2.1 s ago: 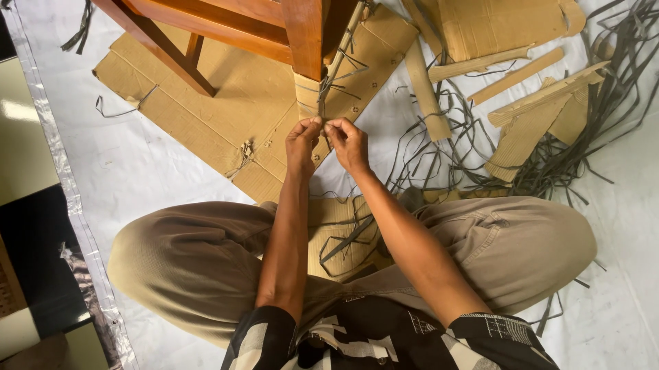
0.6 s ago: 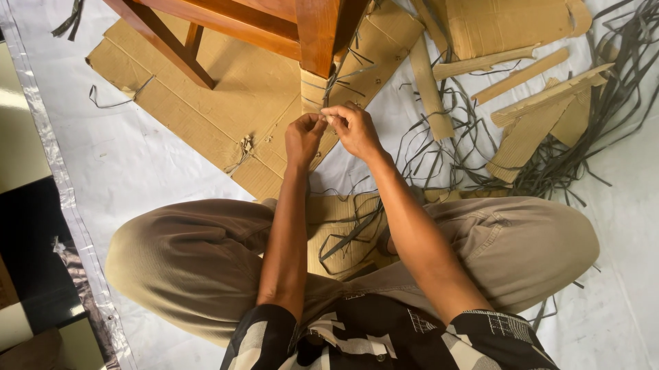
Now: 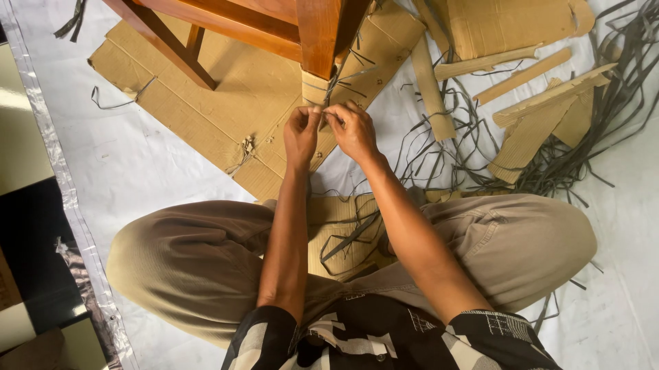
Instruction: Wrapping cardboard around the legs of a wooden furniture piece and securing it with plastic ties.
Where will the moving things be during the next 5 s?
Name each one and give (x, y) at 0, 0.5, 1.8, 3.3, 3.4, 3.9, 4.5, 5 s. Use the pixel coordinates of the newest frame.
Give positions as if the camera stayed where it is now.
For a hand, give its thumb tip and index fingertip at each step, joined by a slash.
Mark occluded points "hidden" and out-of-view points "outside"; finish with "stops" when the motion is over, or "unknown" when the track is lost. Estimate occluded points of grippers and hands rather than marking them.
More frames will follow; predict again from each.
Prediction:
left hand: (318, 106)/(320, 113) (314, 106)/(322, 110) (315, 115)/(313, 119) (310, 113)/(309, 115) (309, 111)/(308, 117) (314, 110)/(314, 113) (337, 121)/(335, 122) (327, 120)/(328, 116)
right hand: (328, 116)/(325, 113) (329, 112)/(331, 109) (338, 98)/(343, 98) (346, 96)/(350, 97) (347, 95)/(351, 97) (338, 110)/(339, 110) (339, 109)/(335, 106) (330, 109)/(330, 107)

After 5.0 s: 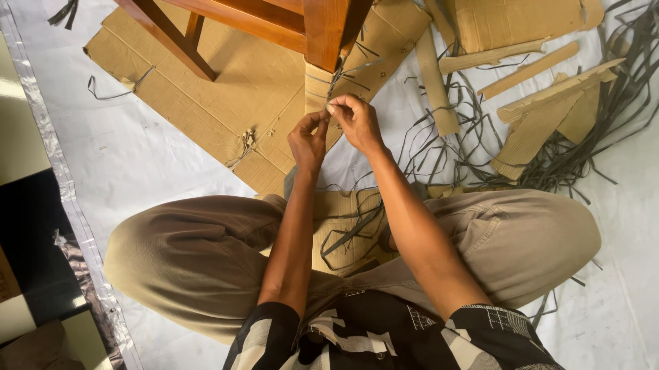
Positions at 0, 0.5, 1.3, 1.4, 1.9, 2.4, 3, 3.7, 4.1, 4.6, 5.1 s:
left hand: (326, 119)/(327, 115) (321, 117)/(318, 107) (317, 107)/(315, 107) (315, 106)/(314, 106) (322, 104)/(324, 105) (322, 104)/(326, 107) (320, 107)/(323, 110) (321, 111)/(320, 108) (320, 111)/(321, 111) stops
right hand: (328, 108)/(329, 106) (333, 107)/(325, 101) (334, 107)/(323, 102) (333, 108)/(323, 102) (327, 104)/(327, 102) (330, 107)/(334, 105) (330, 107)/(322, 102) (329, 109)/(324, 105) (338, 101)/(339, 99) (337, 93)/(338, 94) (333, 100)/(334, 100)

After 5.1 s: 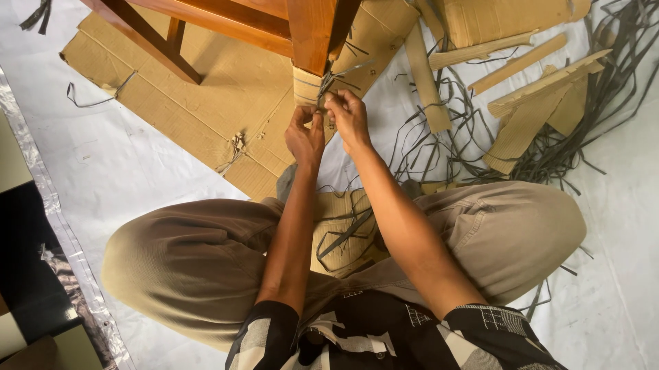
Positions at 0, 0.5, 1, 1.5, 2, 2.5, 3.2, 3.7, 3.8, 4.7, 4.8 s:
dark gray plastic tie: hidden hidden hidden hidden (393, 164) (426, 171) (443, 181) (405, 171) (400, 173) (382, 161) (373, 166)
left hand: (317, 112)/(317, 113) (318, 112)/(319, 113) (320, 111)/(321, 111) (342, 150)/(341, 149) (360, 180)/(358, 179) (374, 188)/(373, 186) (382, 193)/(382, 191) (402, 168)/(399, 166) (401, 169)/(397, 164) (377, 176)/(374, 173) (366, 179)/(363, 176)
right hand: (325, 98)/(327, 98) (325, 96)/(327, 96) (340, 84)/(336, 85) (379, 99)/(367, 102) (403, 158)/(401, 160) (420, 177)/(419, 176) (440, 188)/(442, 182) (411, 174)/(405, 173) (406, 176)/(401, 176) (400, 139)/(394, 138) (393, 132)/(385, 131)

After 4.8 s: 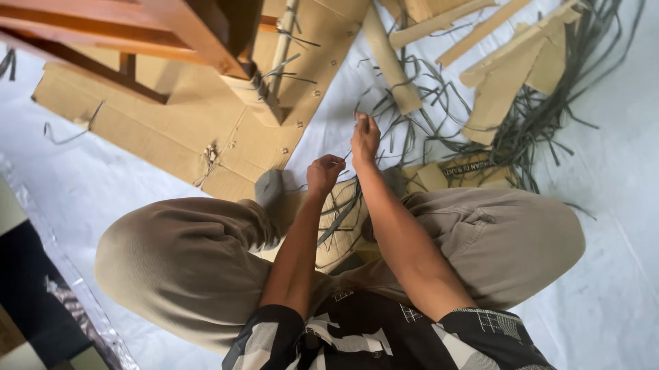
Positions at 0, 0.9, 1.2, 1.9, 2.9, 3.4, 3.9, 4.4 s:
dark gray plastic tie: (349, 152) (313, 114) (296, 90) (276, 113) (277, 129) (274, 124) stops
left hand: (344, 167)/(341, 163) (234, 96)/(228, 75) (244, 93)/(251, 68) (257, 117)/(262, 119) (275, 127)/(276, 128) (281, 131)/(282, 131) (283, 137)/(283, 131) (279, 130)/(281, 131)
right hand: (363, 114)/(356, 113) (289, 82)/(292, 78) (283, 81)/(280, 81) (287, 109)/(286, 110) (281, 146)/(278, 144) (271, 124)/(272, 120) (274, 124)/(277, 123) (280, 130)/(269, 125)

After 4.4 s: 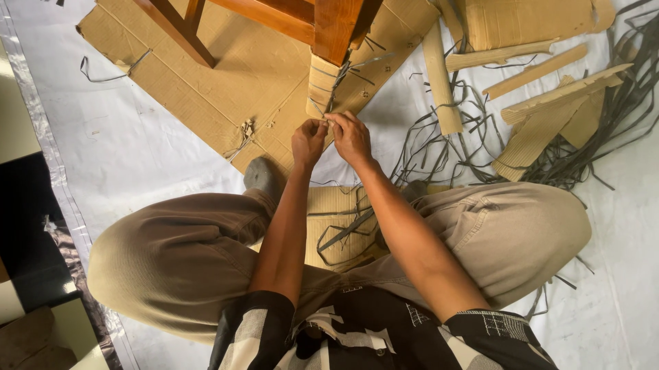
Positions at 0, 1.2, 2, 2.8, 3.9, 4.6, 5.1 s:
right hand: (333, 124)/(323, 117) (331, 119)/(329, 115) (338, 120)/(335, 116) (349, 111)/(350, 109) (345, 116)/(336, 112) (349, 115)/(341, 110) (336, 133)/(335, 130)

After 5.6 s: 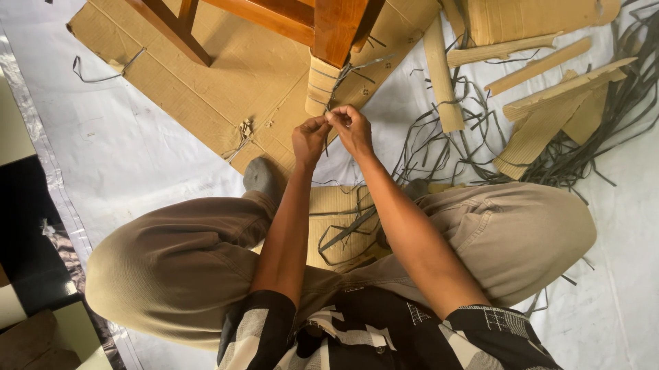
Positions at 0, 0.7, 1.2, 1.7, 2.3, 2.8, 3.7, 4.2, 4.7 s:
left hand: (331, 124)/(330, 119) (324, 128)/(324, 123) (303, 102)/(319, 108) (322, 106)/(325, 109) (321, 107)/(324, 112) (325, 114)/(322, 109) (322, 115)/(321, 117) (324, 113)/(324, 115) (326, 118)/(321, 118)
right hand: (325, 115)/(331, 114) (331, 115)/(324, 109) (329, 112)/(327, 109) (329, 111)/(328, 109) (331, 112)/(326, 107) (330, 115)/(326, 110) (335, 102)/(333, 106) (339, 99)/(338, 104) (351, 88)/(351, 83)

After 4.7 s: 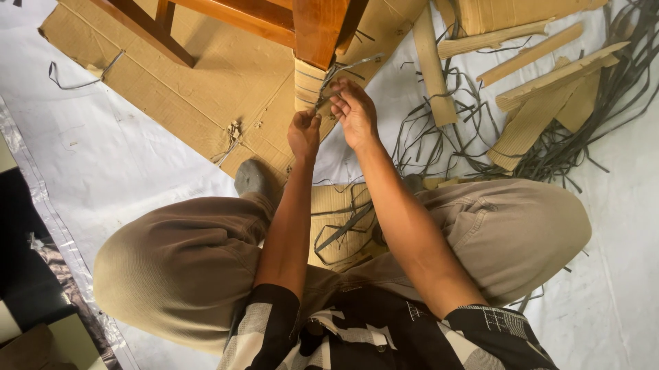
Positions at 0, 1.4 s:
dark gray plastic tie: (317, 105) (311, 91)
left hand: (318, 116)/(313, 116) (352, 156)/(348, 155)
right hand: (342, 85)/(341, 81) (391, 151)/(392, 145)

